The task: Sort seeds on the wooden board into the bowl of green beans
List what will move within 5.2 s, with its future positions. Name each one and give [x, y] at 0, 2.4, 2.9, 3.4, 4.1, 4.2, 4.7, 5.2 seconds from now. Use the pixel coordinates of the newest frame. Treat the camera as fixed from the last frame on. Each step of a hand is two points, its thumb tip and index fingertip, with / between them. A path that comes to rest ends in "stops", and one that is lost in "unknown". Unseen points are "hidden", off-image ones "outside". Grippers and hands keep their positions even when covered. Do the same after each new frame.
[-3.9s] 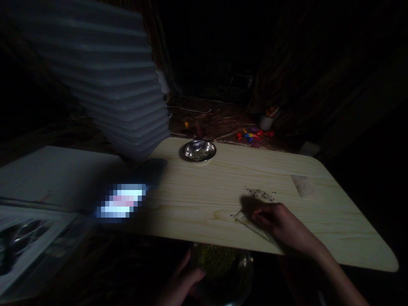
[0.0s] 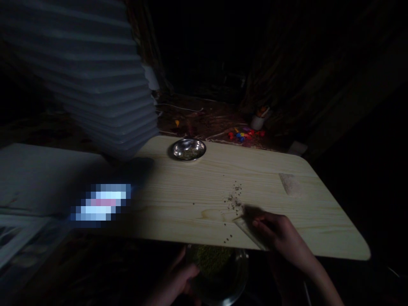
steel bowl of green beans: [217, 273] [211, 272] [212, 274] [212, 277] [210, 275] [209, 275] [201, 271] [197, 269]
clear plastic scraper: [250, 229] [247, 214] [247, 228] [242, 234] [227, 237] [223, 239] [200, 197] [198, 204]
left hand: [200, 266]/[203, 245] [192, 270]/[195, 250] unknown
right hand: [254, 225]/[251, 230] [249, 209]/[245, 212] [257, 224]/[254, 228] [250, 230]/[247, 235] [235, 236]/[231, 241] [232, 240]/[228, 244] [204, 192]/[204, 197] [211, 203]/[210, 208]

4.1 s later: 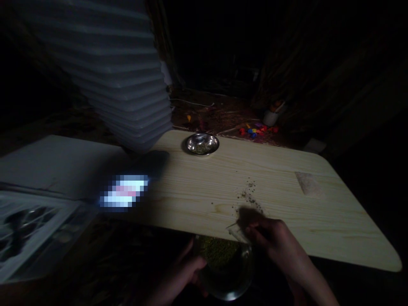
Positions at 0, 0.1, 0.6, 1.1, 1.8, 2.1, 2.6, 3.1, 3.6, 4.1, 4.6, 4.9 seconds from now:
steel bowl of green beans: [223, 266] [222, 266] [214, 261] [210, 259] [219, 265] [220, 265] [219, 265] [216, 263] stops
clear plastic scraper: [241, 231] [237, 233] [214, 191] [213, 197] [247, 228] [249, 232] [243, 231] [233, 229] [250, 223] [250, 219] [237, 234] [243, 230]
left hand: [205, 258]/[207, 236] [205, 258]/[207, 235] [195, 257]/[196, 235] [191, 255]/[193, 237] [200, 257]/[196, 235] [201, 258]/[202, 238] [199, 258]/[200, 236] [199, 258]/[200, 237] [194, 259]/[195, 237] [199, 259]/[199, 237] stops
right hand: [249, 231]/[245, 236] [246, 235]/[242, 239] [219, 186]/[218, 191] [226, 197]/[225, 202] [255, 223]/[252, 229] [260, 232]/[257, 238] [254, 228]/[252, 236] [241, 226]/[238, 232] [258, 218]/[255, 224] [257, 215]/[252, 217] [251, 231]/[247, 239] [251, 226]/[246, 229]

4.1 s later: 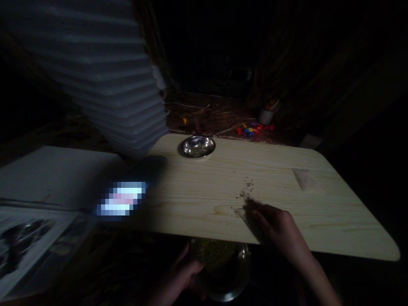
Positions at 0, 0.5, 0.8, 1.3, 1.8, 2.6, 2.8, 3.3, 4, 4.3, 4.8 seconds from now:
clear plastic scraper: [249, 219] [237, 234] [243, 230] [231, 233] [245, 221] [245, 226] [235, 230] [239, 221] [237, 223] [237, 220] [232, 219]
right hand: [256, 215]/[252, 217] [251, 231]/[248, 239] [251, 226]/[246, 229] [244, 230]/[241, 235] [246, 210]/[242, 213] [250, 221]/[246, 225] [244, 225]/[238, 228] [245, 216]/[239, 210] [243, 218]/[237, 218] [243, 217]/[238, 217] [237, 212]/[231, 209]

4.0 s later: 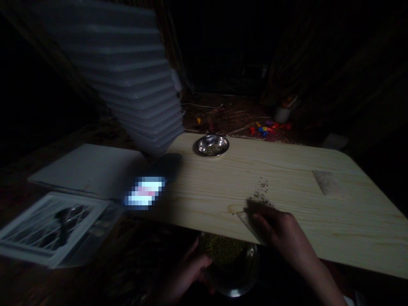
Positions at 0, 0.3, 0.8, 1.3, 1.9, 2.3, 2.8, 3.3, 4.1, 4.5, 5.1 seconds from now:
steel bowl of green beans: [229, 263] [228, 262] [225, 261] [215, 257] [228, 263] [233, 266] [240, 268] stops
clear plastic scraper: [250, 222] [250, 220] [245, 217] [225, 223] [276, 200] [269, 200] [272, 217] [259, 209] [267, 228] [265, 232] [257, 229]
scattered small seeds: [261, 193] [261, 192] [260, 193] [260, 193] [264, 195] [259, 203] [257, 200] [251, 204] [252, 202] stops
left hand: [211, 257]/[211, 237] [210, 257]/[210, 237] [208, 257]/[208, 234] [197, 253]/[196, 236] [208, 254]/[208, 239] [214, 258]/[212, 240] [223, 264]/[218, 239] [220, 261]/[220, 238] stops
right hand: [257, 218]/[250, 217] [257, 216]/[251, 217] [251, 211]/[244, 208] [234, 220]/[229, 223] [281, 190]/[278, 195] [281, 193]/[277, 200] [276, 209]/[272, 213] [268, 204]/[263, 208] [276, 226]/[268, 224] [278, 231]/[272, 234] [270, 227]/[262, 228]

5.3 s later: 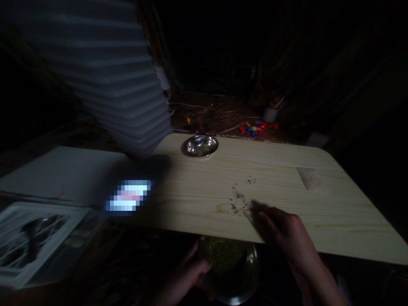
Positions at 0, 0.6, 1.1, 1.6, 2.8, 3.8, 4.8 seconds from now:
steel bowl of green beans: [228, 269] [225, 267] [223, 266] [221, 264] stops
clear plastic scraper: [256, 219] [241, 226] [243, 223] [240, 225] [233, 224] [237, 220] [241, 218]
left hand: [209, 262]/[211, 239] [206, 261]/[207, 237] [204, 261]/[205, 239] [204, 260]/[204, 240] [200, 257]/[200, 236] [198, 258]/[199, 235] [200, 259]/[202, 237]
right hand: [261, 215]/[255, 214] [253, 224]/[247, 226] [251, 219]/[244, 219] [251, 223]/[247, 226] [244, 220]/[238, 220] [246, 219]/[242, 222] [247, 214]/[242, 213]

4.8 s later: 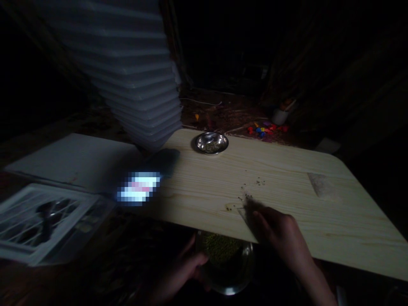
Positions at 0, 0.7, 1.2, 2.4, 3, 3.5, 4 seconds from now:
steel bowl of green beans: [224, 261] [221, 259] [219, 258] [212, 254] [211, 253] [213, 256] [223, 263]
clear plastic scraper: [249, 218] [236, 218] [237, 222] [223, 179] [210, 194] [221, 205] [247, 213]
scattered small seeds: [246, 196] [245, 192] [246, 195] hidden [253, 182] stops
left hand: [206, 255]/[207, 234] [203, 254]/[204, 231] [202, 254]/[203, 231] [193, 249]/[195, 231] [192, 249]/[193, 235] [194, 252]/[197, 233] [200, 259]/[203, 240]
right hand: [256, 215]/[250, 214] [245, 213]/[240, 215] [245, 218]/[239, 218] [226, 172]/[228, 178] [216, 188]/[215, 194] [227, 201]/[225, 207] [253, 207]/[249, 210]

